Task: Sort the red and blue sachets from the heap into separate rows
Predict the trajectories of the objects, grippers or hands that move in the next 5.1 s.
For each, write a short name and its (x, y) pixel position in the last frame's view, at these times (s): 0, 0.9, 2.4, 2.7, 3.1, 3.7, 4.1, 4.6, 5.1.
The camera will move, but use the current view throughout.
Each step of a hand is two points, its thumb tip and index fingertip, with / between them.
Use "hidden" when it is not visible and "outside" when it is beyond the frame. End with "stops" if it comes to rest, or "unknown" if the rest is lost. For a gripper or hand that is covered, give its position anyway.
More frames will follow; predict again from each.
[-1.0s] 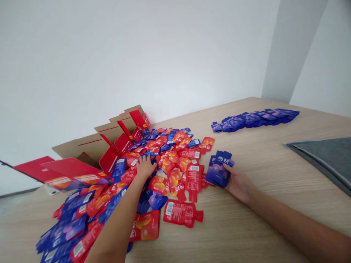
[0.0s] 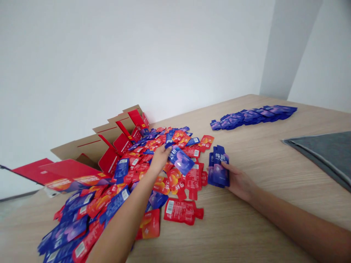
stack of blue sachets: (219, 167) (222, 165) (218, 174) (225, 166) (220, 170) (223, 164) (226, 161) stops
blue sachet: (180, 159) (209, 163) (207, 186) (209, 175) (205, 175) (210, 163) hidden hidden hidden
left hand: (171, 148)/(171, 153) (218, 175)/(216, 179) (203, 168)/(203, 161) (205, 163)/(205, 164) (209, 169)/(203, 165) (219, 177)/(216, 180) (203, 154)/(205, 167) (191, 145)/(191, 139) (189, 146)/(187, 150)
right hand: (218, 163)/(213, 161) (216, 164)/(215, 162) (216, 173)/(212, 171) (221, 164)/(219, 161) (217, 167)/(213, 166) (221, 163)/(217, 161) (223, 159)/(221, 156) stops

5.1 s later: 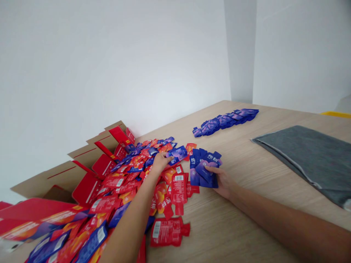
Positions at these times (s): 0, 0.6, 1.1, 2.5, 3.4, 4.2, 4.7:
stack of blue sachets: (205, 168) (203, 175) (203, 171) (201, 170) (205, 172) (201, 173) (200, 170)
blue sachet: (177, 155) (189, 184) (191, 173) hidden hidden hidden hidden
blue sachet: hidden hidden hidden (162, 151) (196, 167) (199, 170) hidden
left hand: (173, 158)/(171, 162) (187, 169)/(185, 163) (201, 189)/(199, 188) (161, 151)/(159, 151) (203, 175)/(204, 176) (200, 184)/(198, 178) (202, 187)/(195, 169)
right hand: (203, 168)/(201, 165) (200, 173)/(197, 171) (202, 167)/(200, 166) (201, 167)/(198, 165) (202, 171)/(200, 171) (198, 175)/(196, 168) (198, 179)/(196, 162)

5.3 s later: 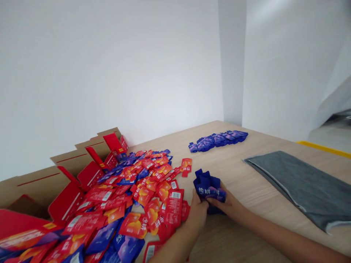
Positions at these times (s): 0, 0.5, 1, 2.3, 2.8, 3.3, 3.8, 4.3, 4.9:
stack of blue sachets: (209, 190) (207, 168) (197, 141) (195, 144) (194, 145) (193, 146) (191, 145) (188, 149) (188, 149)
left hand: (207, 204)/(204, 184) (207, 175)/(206, 168) unknown
right hand: (208, 197)/(207, 178) (203, 169)/(202, 162) (196, 142)/(197, 137) (200, 148)/(196, 147) (201, 148)/(198, 146) (199, 148)/(195, 144) (199, 153)/(194, 149) (184, 184)/(181, 177) outside/(162, 232)

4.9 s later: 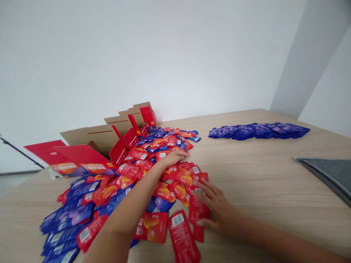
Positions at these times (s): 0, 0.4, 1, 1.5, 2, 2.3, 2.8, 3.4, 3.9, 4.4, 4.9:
blue sachet: (144, 183) (145, 182) (145, 181) (197, 178) (212, 185) (214, 199) (211, 182) (207, 181) (211, 181) hidden hidden
blue sachet: (161, 204) (161, 204) (161, 204) (161, 204) (161, 204) (161, 204) (165, 188) (199, 183) (208, 181) (203, 186) (205, 179)
red sachet: (183, 237) (183, 237) (183, 206) (188, 207) stops
left hand: (183, 158)/(189, 157) (144, 181)/(153, 175) (145, 175)/(150, 170) (190, 164)/(185, 170) (197, 171)/(193, 184) (200, 176)/(194, 192) (161, 196)/(167, 185) (186, 184)/(199, 177) (192, 178)/(193, 165) (184, 164)/(188, 165) (156, 152)/(155, 151)
right hand: (199, 223)/(191, 194) (188, 211)/(182, 192) (191, 234)/(179, 218) (210, 186)/(203, 184) (212, 192)/(199, 178) (207, 199)/(200, 187) (208, 182)/(207, 176) (206, 185)/(202, 180) (206, 190)/(201, 179) (202, 195)/(201, 195) (203, 192)/(197, 184)

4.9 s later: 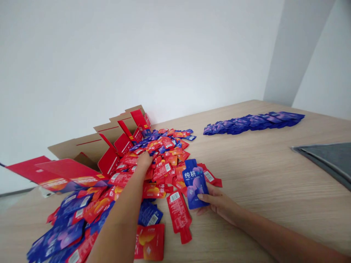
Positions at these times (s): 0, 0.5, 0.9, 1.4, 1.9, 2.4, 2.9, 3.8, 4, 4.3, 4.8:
blue sachet: (195, 186) (201, 184) (205, 189) (203, 191) hidden hidden hidden hidden hidden hidden hidden
blue sachet: hidden (153, 153) (200, 173) (197, 176) (210, 172) (204, 180) (200, 184) (197, 186) (201, 188) (204, 183) (200, 185)
left hand: (151, 157)/(150, 156) (150, 157)/(152, 155) (185, 176)/(184, 176) (191, 176)/(188, 181) (207, 192)/(201, 198) (209, 193)/(198, 167) (206, 190)/(198, 173) (195, 179)/(180, 165) (195, 177)/(187, 164) (170, 151)/(168, 147) (162, 149)/(163, 148)
right hand: (198, 197)/(192, 188) (200, 189)/(195, 177) (204, 184)/(203, 179) (202, 184)/(202, 177) (202, 187)/(202, 181) (196, 200)/(196, 193) (194, 206)/(193, 192) (205, 183)/(196, 179) (200, 188)/(196, 175) (202, 181)/(198, 176) (201, 188)/(198, 170)

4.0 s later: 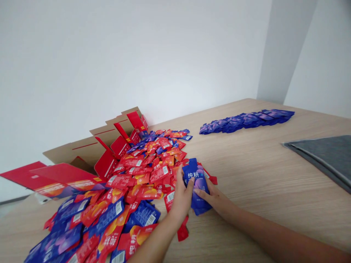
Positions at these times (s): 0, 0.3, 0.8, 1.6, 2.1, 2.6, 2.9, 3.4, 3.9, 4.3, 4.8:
blue sachet: hidden hidden hidden (199, 175) (201, 177) (210, 168) (214, 167) (216, 165) (218, 180) (223, 172) (228, 168)
blue sachet: hidden hidden hidden hidden hidden hidden hidden (164, 145) (189, 165) (212, 159) (202, 168)
left hand: (190, 176)/(182, 164) (166, 152)/(164, 147) (159, 150)/(160, 149) (192, 193)/(200, 182) (211, 209)/(206, 191) (171, 150)/(170, 146) (170, 147)/(169, 141) (166, 147)/(166, 144) (207, 177)/(206, 177) (211, 166)/(213, 158) (212, 180)/(206, 165)
right hand: (195, 187)/(192, 174) (196, 179)/(193, 175) (195, 186)/(194, 169) (204, 172)/(195, 173) (201, 181)/(200, 175) (208, 169)/(208, 165) (215, 169)/(211, 164) (215, 167)/(211, 162) (215, 173)/(207, 170) (217, 176)/(211, 174) (216, 178)/(212, 170)

